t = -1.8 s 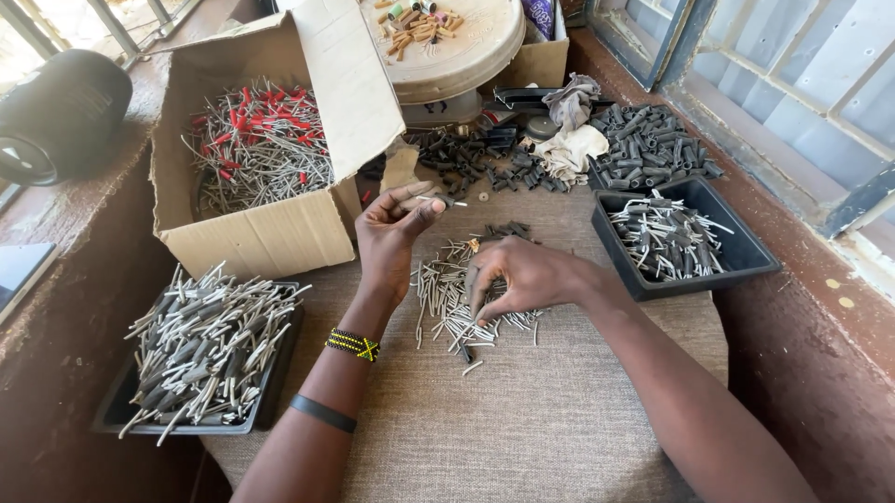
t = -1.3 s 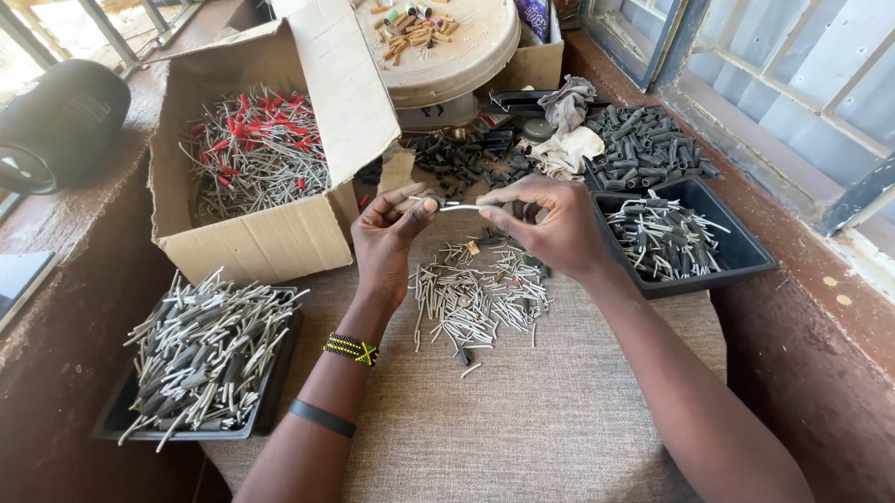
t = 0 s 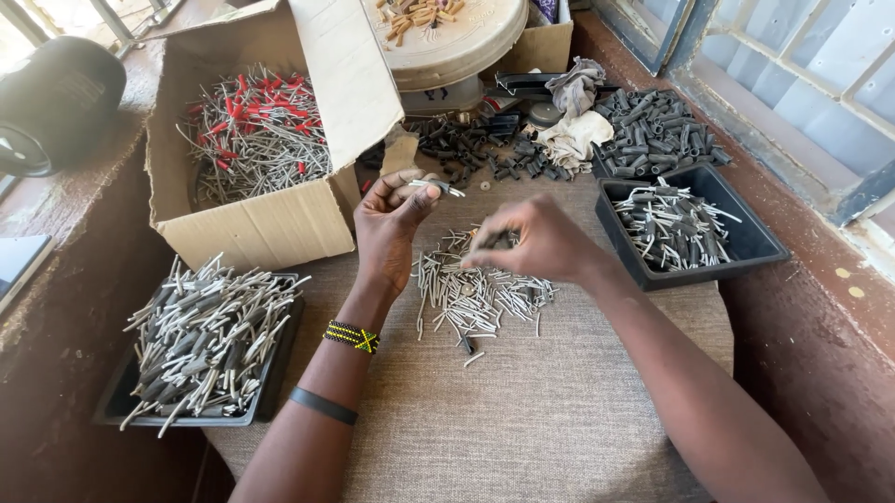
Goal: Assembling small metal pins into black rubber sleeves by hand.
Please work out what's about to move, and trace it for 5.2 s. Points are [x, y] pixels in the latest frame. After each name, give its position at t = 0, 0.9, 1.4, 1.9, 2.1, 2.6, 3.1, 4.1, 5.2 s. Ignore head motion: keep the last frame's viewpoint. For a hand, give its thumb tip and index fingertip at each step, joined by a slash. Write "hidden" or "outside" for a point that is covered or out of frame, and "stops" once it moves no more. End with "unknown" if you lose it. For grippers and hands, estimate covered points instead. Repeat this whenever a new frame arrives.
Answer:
black rubber sleeve with metal pins: [439, 187] [447, 190] [450, 193] [451, 192] [461, 196] [448, 189] stops
left hand: [434, 189]/[419, 173] [439, 194]/[428, 176] [446, 196]/[433, 180] [446, 194]/[432, 179] [460, 200]/[445, 183] [446, 192]/[430, 178] stops
right hand: [470, 266]/[472, 261] [493, 202]/[490, 188] [493, 193]/[493, 183] [494, 189]/[493, 184] [488, 197]/[489, 190] [452, 311]/[441, 304] [452, 315]/[444, 299] [491, 192]/[492, 186] [473, 300]/[453, 294]

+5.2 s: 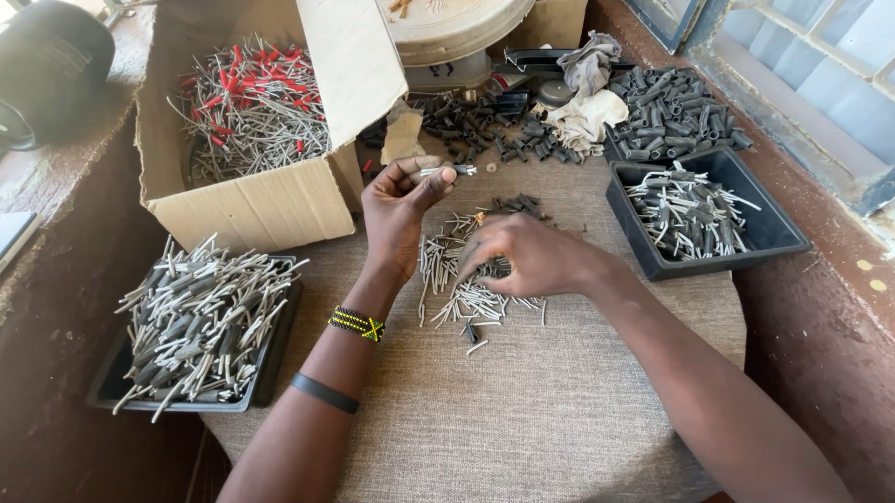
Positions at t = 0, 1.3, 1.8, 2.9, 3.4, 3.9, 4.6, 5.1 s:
black rubber sleeve with metal pins: [454, 170] [473, 181] [484, 175] [723, 185] hidden hidden hidden hidden
black rubber sleeve with metal pins: hidden hidden hidden hidden hidden hidden [483, 196] [441, 192]
left hand: [450, 172]/[438, 159] [468, 185]/[449, 168] [478, 182]/[459, 173] [458, 229]/[437, 235] [442, 237]/[435, 239] [460, 232]/[476, 226] [496, 213]/[494, 188] [455, 188]/[452, 186]
right hand: [480, 286]/[459, 279] [501, 182]/[498, 170] [500, 175]/[504, 165] [734, 196]/[735, 183] [652, 211]/[644, 201] [521, 212]/[520, 195] [503, 202]/[490, 158] [484, 332]/[465, 286]

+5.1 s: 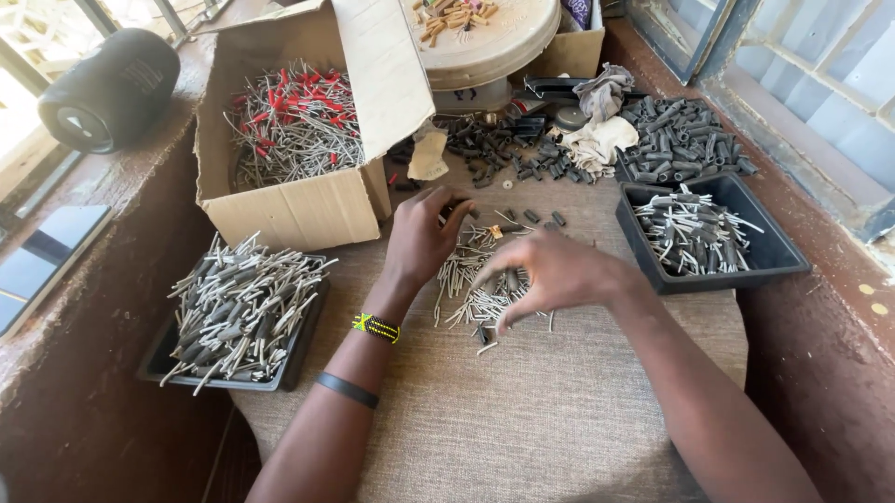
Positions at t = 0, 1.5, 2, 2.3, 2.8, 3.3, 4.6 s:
black rubber sleeve with metal pins: [459, 205] [491, 211] [495, 210] [470, 191] [470, 188] [476, 190] [487, 202]
left hand: [472, 202]/[469, 200] [488, 203]/[489, 196] [492, 201]/[489, 197] [460, 187]/[463, 178] [462, 184]/[463, 173] [466, 186]/[469, 175] [478, 197]/[483, 186]
right hand: [493, 335]/[477, 292] [517, 210]/[506, 196] [520, 210]/[505, 171] [520, 202]/[503, 174] [484, 302]/[479, 287] [477, 299]/[476, 289] [521, 209]/[516, 192]

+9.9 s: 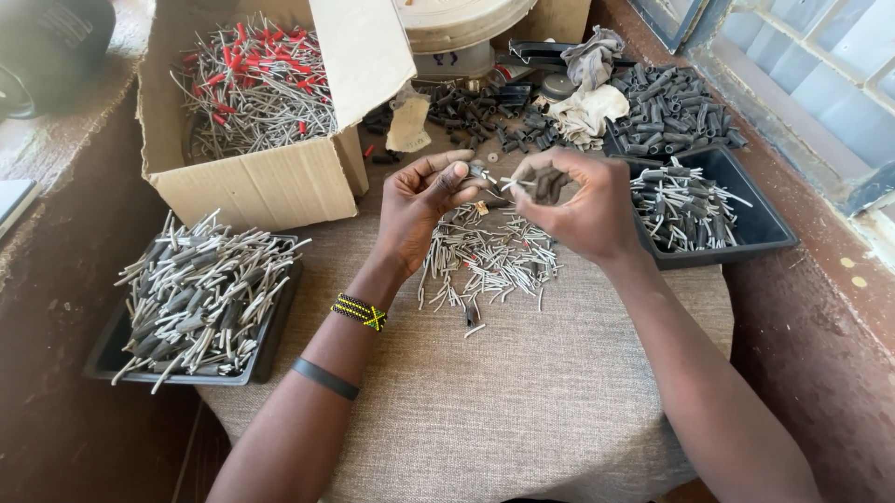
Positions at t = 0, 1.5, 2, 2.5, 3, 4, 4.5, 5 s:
black rubber sleeve with metal pins: [475, 170] [488, 184] [477, 181] [472, 172] [483, 184] [482, 181] [484, 181] [488, 188]
left hand: [463, 167]/[468, 154] [478, 179]/[481, 166] [465, 173]/[470, 162] [461, 165]/[466, 153] [474, 176]/[475, 164] [472, 174]/[471, 160] [477, 181]/[480, 162] [485, 188]/[485, 169]
right hand: [515, 193]/[517, 178] [514, 190]/[506, 185] [506, 198]/[508, 195] [495, 246]/[489, 237] [507, 188]/[509, 179] [517, 187]/[513, 178] [517, 184]/[517, 178] [514, 189]/[506, 187]

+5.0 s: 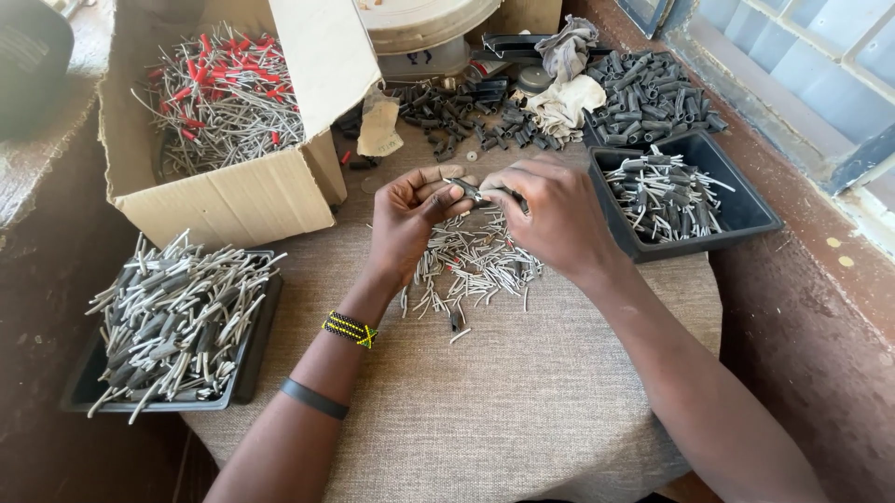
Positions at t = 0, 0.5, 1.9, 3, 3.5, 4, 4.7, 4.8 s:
black rubber sleeve with metal pins: [466, 189] [467, 188] [692, 146] hidden hidden hidden hidden hidden
black rubber sleeve: hidden hidden hidden [448, 193] [416, 180] [425, 180] [442, 184] [441, 181]
left hand: [462, 189]/[462, 169] [462, 190]/[459, 162] [411, 218]/[427, 213] [443, 212]/[438, 186] [423, 184]/[409, 179] [428, 185]/[416, 180] [441, 191]/[440, 180] [439, 188]/[438, 174]
right hand: [491, 188]/[483, 187] [492, 198]/[484, 191] [697, 172]/[678, 150] [463, 204]/[457, 195] [427, 257]/[417, 253] [427, 250]/[425, 242] [464, 189]/[455, 167] [460, 184]/[451, 167]

